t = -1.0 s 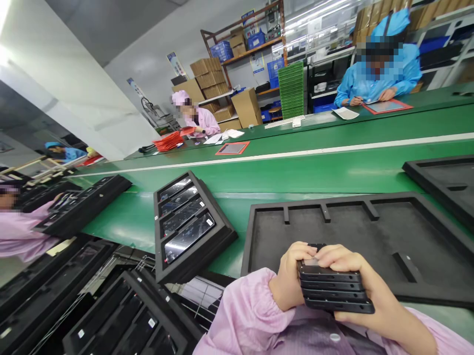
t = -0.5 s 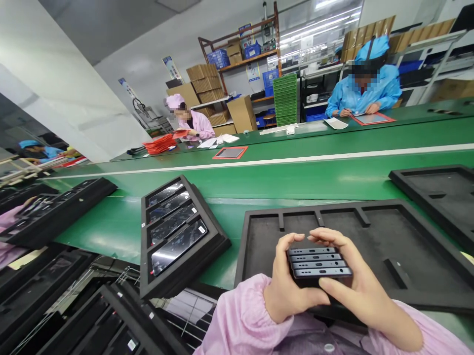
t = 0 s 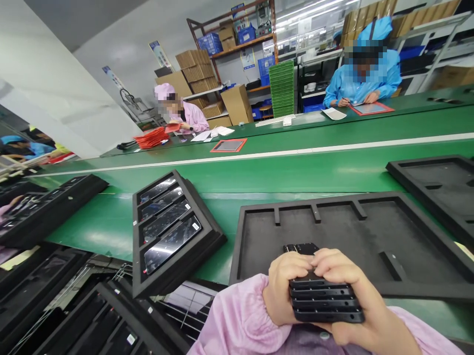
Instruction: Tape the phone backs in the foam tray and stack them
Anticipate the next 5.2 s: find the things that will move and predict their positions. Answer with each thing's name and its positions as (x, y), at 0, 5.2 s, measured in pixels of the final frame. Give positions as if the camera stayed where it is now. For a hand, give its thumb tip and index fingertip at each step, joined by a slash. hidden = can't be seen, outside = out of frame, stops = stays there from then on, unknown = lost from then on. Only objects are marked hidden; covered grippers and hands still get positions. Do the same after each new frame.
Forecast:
stack of black phones: (322, 291) (293, 225)
right hand: (341, 343)/(326, 283) (290, 214)/(290, 203)

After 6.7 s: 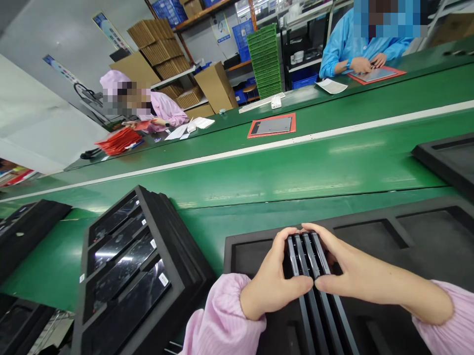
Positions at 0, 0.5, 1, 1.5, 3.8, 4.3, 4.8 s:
stack of black phones: (318, 291) (323, 313) outside (327, 315) hidden outside outside
left hand: (314, 282)/(300, 231) (307, 272)/(298, 230) (292, 272)/(300, 251) (293, 243)/(285, 229) unknown
right hand: (319, 279)/(299, 226) (313, 270)/(295, 230) (339, 271)/(303, 250) (316, 238)/(300, 231) unknown

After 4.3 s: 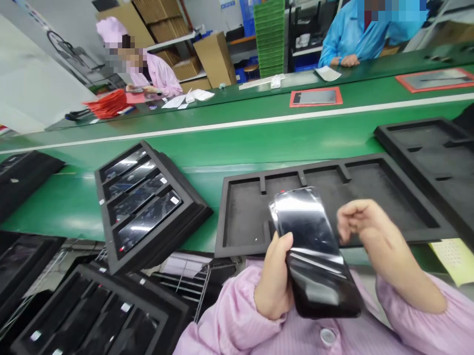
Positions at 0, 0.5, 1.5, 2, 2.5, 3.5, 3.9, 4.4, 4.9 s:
stack of black phones: (315, 256) (303, 254) (337, 267) (338, 273) (325, 265) (292, 247) (303, 262) (326, 268) (321, 267)
black phone: (317, 251) (342, 229) (383, 193) stops
black phone: hidden (308, 252) (346, 268) (348, 274) (331, 263) (313, 235) (329, 201) (327, 190) (327, 190)
black phone: hidden hidden hidden hidden hidden hidden (306, 260) (333, 266) (328, 266)
left hand: (293, 232)/(300, 230) (293, 237)/(288, 221) (332, 291)/(330, 251) (341, 296)/(331, 257) (323, 261)/(318, 243) (290, 222)/(287, 214) (300, 256)/(298, 228) (319, 289)/(325, 250) (316, 289)/(321, 247)

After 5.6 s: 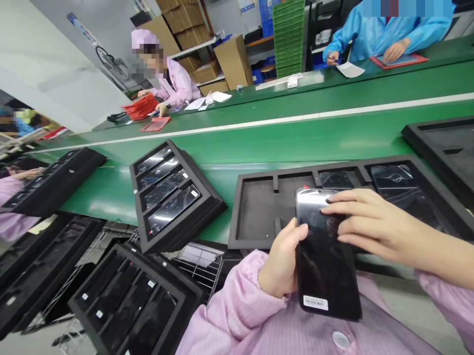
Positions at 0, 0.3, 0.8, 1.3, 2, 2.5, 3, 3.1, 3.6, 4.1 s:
stack of black phones: (326, 256) (322, 259) (326, 269) (323, 271) (326, 257) (282, 235) (289, 252) (302, 264) (304, 266) (306, 246)
black phone: (327, 254) (326, 257) (332, 266) (329, 268) (324, 253) (306, 233) (291, 189) stops
left hand: (313, 224)/(316, 218) (312, 229)/(318, 222) (323, 244)/(325, 242) (319, 238)/(325, 239) (313, 226)/(318, 222) (291, 222)/(289, 210) (287, 253)/(285, 230) (303, 273)/(306, 241) (303, 271)/(310, 239) (300, 228)/(305, 225)
right hand: (344, 234)/(340, 239) (348, 204)/(336, 202) (332, 208)/(334, 214) (342, 238)/(339, 252) (320, 213)/(332, 224) (312, 227)/(321, 230) (307, 202)/(319, 207) (314, 185)/(312, 194) (349, 282)/(342, 280) (318, 231)/(318, 231)

